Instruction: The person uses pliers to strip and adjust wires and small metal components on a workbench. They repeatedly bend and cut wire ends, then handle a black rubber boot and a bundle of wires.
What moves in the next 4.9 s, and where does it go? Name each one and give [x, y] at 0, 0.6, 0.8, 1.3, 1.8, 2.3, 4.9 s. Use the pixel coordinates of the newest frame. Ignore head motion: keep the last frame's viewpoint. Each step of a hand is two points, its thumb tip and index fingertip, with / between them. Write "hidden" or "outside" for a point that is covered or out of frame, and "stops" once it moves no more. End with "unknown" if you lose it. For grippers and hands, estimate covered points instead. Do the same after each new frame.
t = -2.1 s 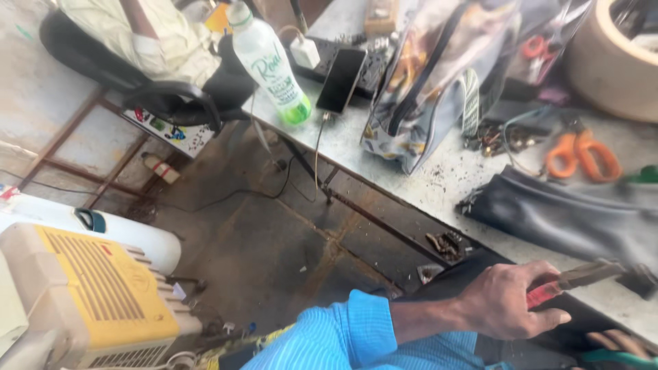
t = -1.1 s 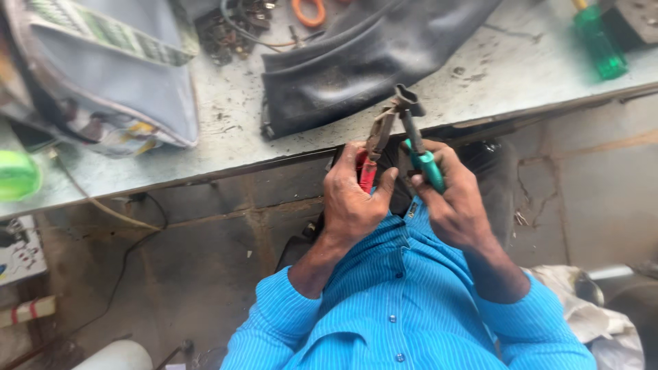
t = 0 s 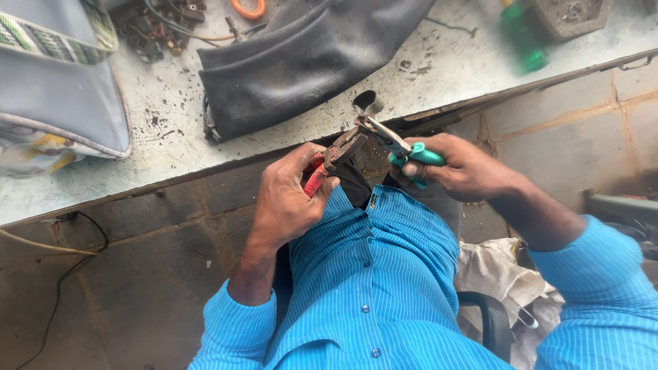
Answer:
red-handled combination pliers: [327, 164] [339, 178] [347, 181] [334, 175] [346, 170] [352, 203] [305, 191]
teal-handled needle-nose pliers: [405, 151] [401, 178] [399, 189] [402, 174] [437, 170] [478, 198] hidden
dark curved metal clip: [367, 103] [369, 127] [370, 131] [381, 129] hidden hidden hidden
small metal terminal with bolt: [362, 122] [370, 144] [374, 149] [371, 145] hidden hidden hidden
left hand: [339, 182]/[331, 157] [361, 202]/[350, 188] [368, 213]/[361, 193] [352, 198]/[346, 182] [356, 183]/[348, 168] [362, 209]/[357, 192] [322, 193]/[313, 193]
right hand: [400, 174]/[400, 176] [411, 197]/[393, 205] [409, 204]/[396, 219] [395, 191]/[390, 184] [428, 179]/[425, 179] [462, 204]/[462, 197] unknown

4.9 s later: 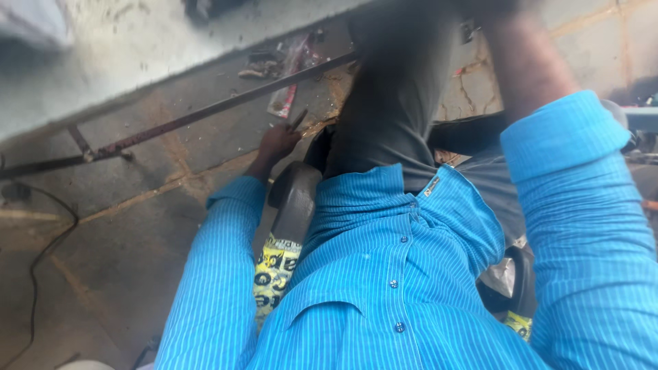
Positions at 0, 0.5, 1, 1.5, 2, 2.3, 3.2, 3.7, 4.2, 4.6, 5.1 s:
red-handled combination pliers: [291, 127] [283, 151] [323, 125] [366, 121] [363, 117] [374, 119] hidden hidden [486, 93] [554, 104] [519, 65]
teal-handled needle-nose pliers: hidden hidden outside [646, 129] [563, 183] [541, 204] [561, 148] [603, 115] [582, 82] [612, 74] [590, 57]
dark curved metal clip: hidden hidden hidden hidden [367, 119] [367, 119] hidden hidden hidden [532, 103] [506, 69]
left hand: [310, 127]/[300, 129] [304, 152]/[292, 151] [345, 130]/[327, 130] [385, 127]/[371, 126] [384, 130]/[370, 131] [390, 122]/[383, 124] [433, 117]/[417, 111] [445, 98]/[428, 85] [506, 103]/[492, 88] [591, 108]/[576, 91] [557, 70]/[533, 58]

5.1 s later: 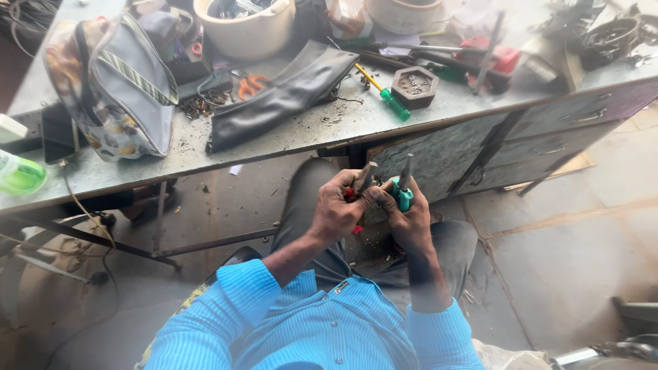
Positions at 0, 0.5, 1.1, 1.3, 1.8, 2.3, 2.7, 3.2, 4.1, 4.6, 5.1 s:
red-handled combination pliers: [358, 188] [317, 181] [298, 159] [294, 149] [287, 136] [288, 145] [289, 149] [280, 150] [302, 106] [305, 112] [309, 123]
teal-handled needle-nose pliers: [402, 189] [379, 159] [359, 138] [368, 140] [342, 154] [348, 153] [347, 167] [332, 175] [342, 151] [357, 140] [362, 114]
dark curved metal clip: [360, 193] [341, 175] [318, 153] [317, 142] [312, 128] [318, 138] [318, 138] [319, 145] [332, 106] [333, 107] [334, 117]
small metal terminal with bolt: hidden hidden [328, 146] [326, 135] [321, 123] [322, 128] [323, 133] [326, 138] [334, 107] [338, 105] [339, 112]
left hand: [376, 190]/[370, 187] [334, 174]/[340, 174] [317, 155]/[316, 155] [320, 143]/[309, 155] [315, 126]/[299, 127] [313, 132]/[310, 125] [312, 143]/[312, 131] [314, 142]/[308, 137] [329, 104]/[322, 96] [326, 102]/[328, 99] [327, 110]/[331, 110]
right hand: [378, 193]/[383, 191] [354, 170]/[356, 167] [344, 142]/[346, 139] [353, 140]/[354, 142] [336, 160]/[336, 146] [355, 163]/[351, 135] [339, 172]/[346, 165] [323, 182]/[322, 196] [332, 154]/[326, 168] [347, 142]/[350, 138] [338, 119]/[349, 106]

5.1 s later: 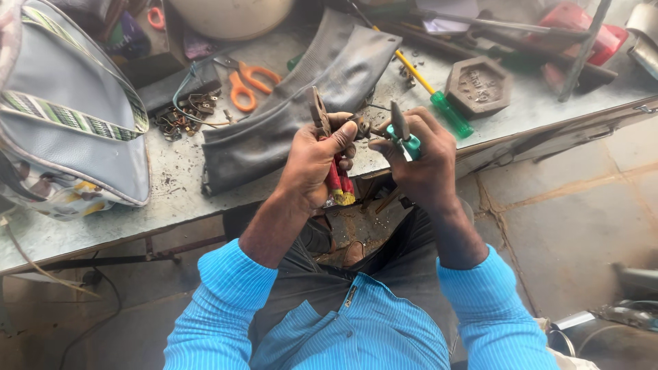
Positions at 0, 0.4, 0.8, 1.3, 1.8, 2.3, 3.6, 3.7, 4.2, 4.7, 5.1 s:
red-handled combination pliers: [328, 142] [323, 141] [341, 150] [348, 151] [344, 158] [361, 200] [349, 187] [353, 189] [324, 191] [354, 99] [361, 130]
teal-handled needle-nose pliers: [404, 140] [402, 145] [404, 141] [418, 143] [433, 146] [433, 155] [419, 163] [424, 165] [455, 137] [453, 124] [444, 129]
dark curved metal clip: [357, 125] [358, 133] [368, 144] [376, 147] [379, 151] [386, 161] [380, 165] [381, 166] [385, 132] [389, 101] [394, 74]
small metal terminal with bolt: [369, 131] [371, 142] [374, 147] [385, 148] [391, 145] [392, 156] [387, 163] [388, 162] [406, 138] [421, 119] [414, 126]
left hand: [352, 125]/[355, 121] [358, 134]/[358, 123] [371, 154]/[371, 118] [362, 153]/[368, 141] [376, 145]/[377, 158] [370, 163]/[379, 179] [377, 183]/[370, 163] [374, 179]/[369, 162] [339, 164]/[345, 174] [378, 99]/[370, 89] [359, 148]/[356, 96]
right hand: [370, 144]/[387, 128] [374, 155]/[379, 150] [384, 147]/[378, 149] [397, 152]/[389, 153] [398, 155]/[400, 146] [396, 163]/[397, 150] [396, 171]/[392, 162] [396, 173]/[393, 163] [436, 133]/[438, 129] [425, 126]/[425, 120] [417, 134]/[418, 124]

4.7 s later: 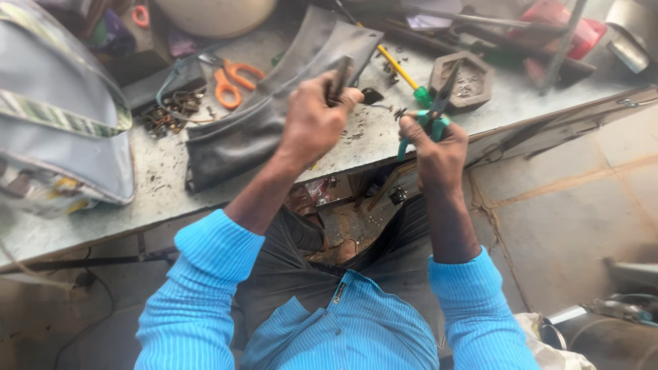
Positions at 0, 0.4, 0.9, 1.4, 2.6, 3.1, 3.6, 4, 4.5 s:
red-handled combination pliers: [334, 95] [341, 125] [351, 126] [317, 133] [353, 173] [346, 175] [338, 176] [329, 172] [314, 169]
teal-handled needle-nose pliers: [432, 118] [424, 124] [424, 128] [423, 154] [416, 166] [402, 166] [400, 164] [400, 164] [371, 181]
dark curved metal clip: [370, 97] [372, 69] stops
small metal terminal with bolt: [401, 114] [394, 122] [395, 124] [391, 140] [386, 149] [375, 151] [368, 149] [350, 143] [335, 136]
left hand: [357, 94]/[350, 84] [341, 144]/[334, 91] [352, 134]/[348, 115] [331, 140]/[315, 142] [357, 191]/[346, 183] [348, 193]/[338, 182] [346, 204]/[338, 176] [346, 203]/[344, 193] [339, 194]/[336, 188]
right hand: [404, 121]/[405, 115] [398, 129]/[399, 119] [400, 132]/[399, 123] [394, 149]/[400, 139] [386, 158]/[393, 150] [373, 161]/[380, 155] [367, 162]/[374, 150] [366, 164]/[375, 146] [358, 189]/[357, 177]

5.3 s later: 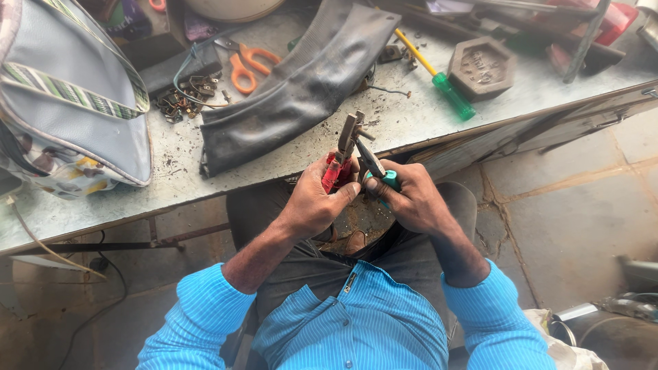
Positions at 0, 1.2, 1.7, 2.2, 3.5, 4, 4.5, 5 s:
red-handled combination pliers: [339, 159] [317, 166] [328, 169] [336, 175] [349, 179] [351, 185] [348, 192] [346, 191]
teal-handled needle-nose pliers: [380, 175] [457, 99] [445, 113] [393, 154] [403, 111] stops
small metal terminal with bolt: [363, 131] [325, 126] [336, 132] [351, 143] [367, 158] [393, 151] [391, 162] [388, 176]
left hand: [359, 187]/[358, 176] [337, 184]/[339, 176] [345, 190]/[350, 180] [346, 198]/[355, 184] [345, 204]/[356, 174] [345, 209]/[349, 162] [342, 208]/[358, 161] [336, 209]/[355, 169]
right hand: [365, 182]/[363, 180] [450, 102]/[469, 105] [433, 126]/[433, 119] [375, 156]/[375, 144] [371, 161]/[372, 150] [399, 154]/[396, 136] [393, 168]/[394, 154] [389, 171]/[380, 166]

